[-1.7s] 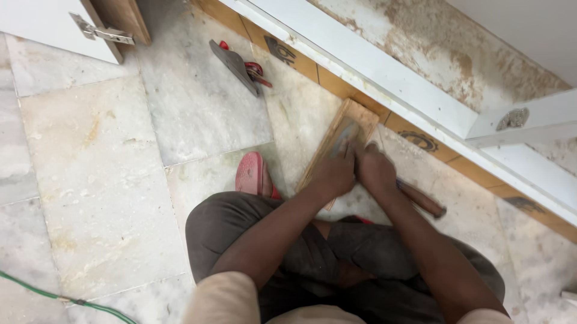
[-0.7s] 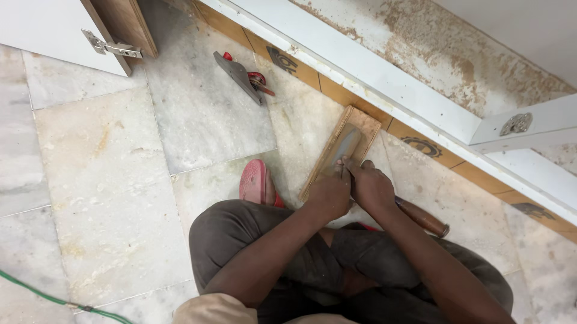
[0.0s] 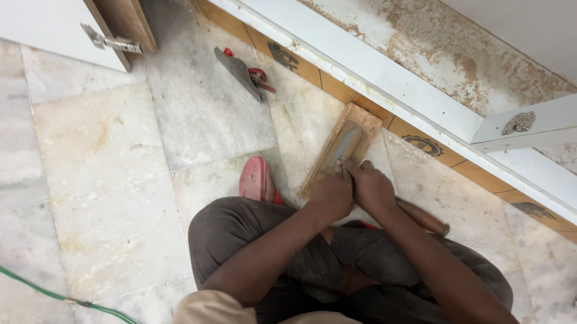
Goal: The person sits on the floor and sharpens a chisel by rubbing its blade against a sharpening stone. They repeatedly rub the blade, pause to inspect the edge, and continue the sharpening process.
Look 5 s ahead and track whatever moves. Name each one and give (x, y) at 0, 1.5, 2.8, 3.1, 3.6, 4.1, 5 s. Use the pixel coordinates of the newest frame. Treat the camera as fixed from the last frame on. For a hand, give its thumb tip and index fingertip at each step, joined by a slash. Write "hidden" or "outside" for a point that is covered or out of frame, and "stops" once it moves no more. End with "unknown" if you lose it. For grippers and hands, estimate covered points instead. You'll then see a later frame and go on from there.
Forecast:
wide chisel with brown wooden handle: (397, 200) (400, 183) (396, 197) (396, 193) (397, 189) (401, 180) (397, 198)

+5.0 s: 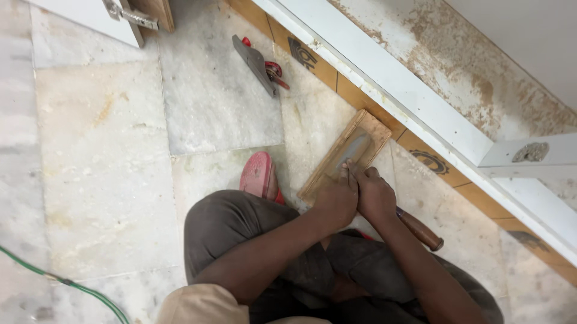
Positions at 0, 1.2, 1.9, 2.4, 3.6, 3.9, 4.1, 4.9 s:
wide chisel with brown wooden handle: (398, 211) (399, 201) (396, 205) (404, 189) (394, 191) (396, 191) (396, 202) (393, 202)

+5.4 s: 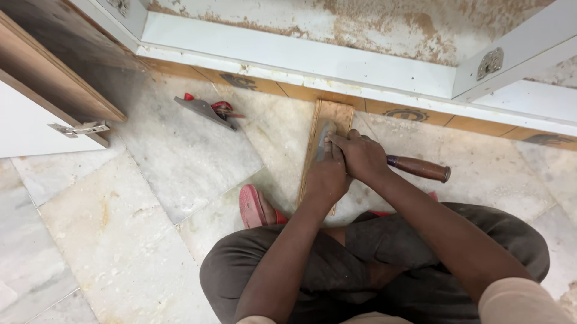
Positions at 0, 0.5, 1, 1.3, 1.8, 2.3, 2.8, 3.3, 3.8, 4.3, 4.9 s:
wide chisel with brown wooden handle: (389, 159) (393, 164) (394, 162) (394, 170) (395, 156) (395, 158) (396, 171) (395, 155) (395, 155) (388, 130) (367, 179)
left hand: (351, 180)/(333, 145) (355, 179)/(332, 145) (354, 179)/(331, 143) (355, 185)/(330, 146) (357, 179)/(334, 143) (358, 180)/(337, 143) (355, 180)/(334, 148) (355, 176)/(336, 142) (352, 174)/(336, 141) (346, 150)/(324, 122) (341, 159)/(342, 154)
right hand: (340, 162)/(332, 148) (343, 155)/(332, 144) (341, 154)/(333, 141) (342, 155)/(331, 143) (344, 154)/(335, 142) (344, 155)/(336, 143) (342, 155)/(334, 144) (344, 152)/(338, 141) (344, 153)/(340, 145) (361, 117)/(361, 106) (375, 147)/(350, 164)

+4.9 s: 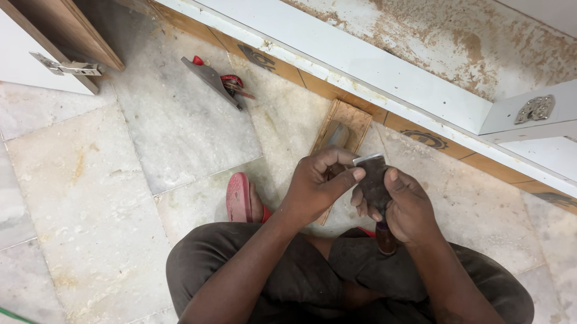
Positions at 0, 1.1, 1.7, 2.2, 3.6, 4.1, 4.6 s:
wide chisel with brown wooden handle: (380, 202) (364, 208) (374, 205) (378, 206) (424, 205) (416, 207) (413, 207)
left hand: (360, 175)/(361, 169) (352, 173)/(333, 183) (328, 149)/(360, 161) (333, 152)/(349, 165) (359, 180)/(363, 157) (355, 178)/(353, 162) (352, 177)/(349, 167)
right hand: (397, 169)/(364, 178) (372, 184)/(347, 199) (390, 174)/(357, 188) (397, 174)/(362, 188) (371, 192)/(397, 166) (364, 194)/(395, 169) (364, 194)/(395, 169)

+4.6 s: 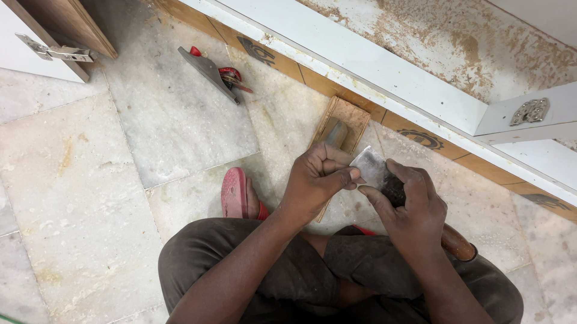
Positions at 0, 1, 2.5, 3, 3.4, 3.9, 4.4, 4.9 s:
wide chisel with brown wooden handle: (411, 203) (397, 191) (399, 176) (396, 192) (393, 194) (398, 173) (394, 179) (390, 190)
left hand: (350, 172)/(348, 162) (338, 194)/(334, 158) (337, 181)/(340, 144) (339, 183)/(339, 141) (339, 178)/(334, 142) (341, 184)/(335, 145) (343, 186)/(335, 145) (341, 180)/(332, 141)
right hand: (362, 190)/(395, 166) (344, 166)/(337, 150) (345, 158)/(342, 143) (344, 161)/(337, 145) (344, 158)/(338, 143) (346, 153)/(343, 135) (343, 158)/(343, 149) (344, 158)/(335, 141)

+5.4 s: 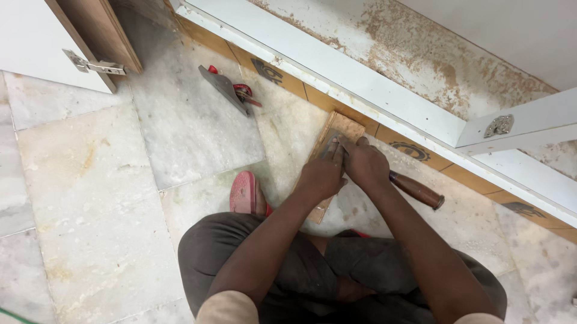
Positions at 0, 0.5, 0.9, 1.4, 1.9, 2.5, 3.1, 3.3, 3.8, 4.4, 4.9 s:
wide chisel with brown wooden handle: (391, 176) (387, 190) (385, 197) (384, 185) (384, 176) (384, 188) (383, 193) (385, 180) (384, 183) (382, 178) (376, 175)
left hand: (341, 191)/(334, 155) (338, 183)/(331, 153) (335, 186)/(330, 155) (335, 181)/(332, 174) (342, 182)/(336, 148) (339, 186)/(334, 153) (341, 184)/(333, 149) (337, 185)/(334, 161) (339, 182)/(334, 148) (338, 183)/(333, 154) (338, 177)/(332, 168)

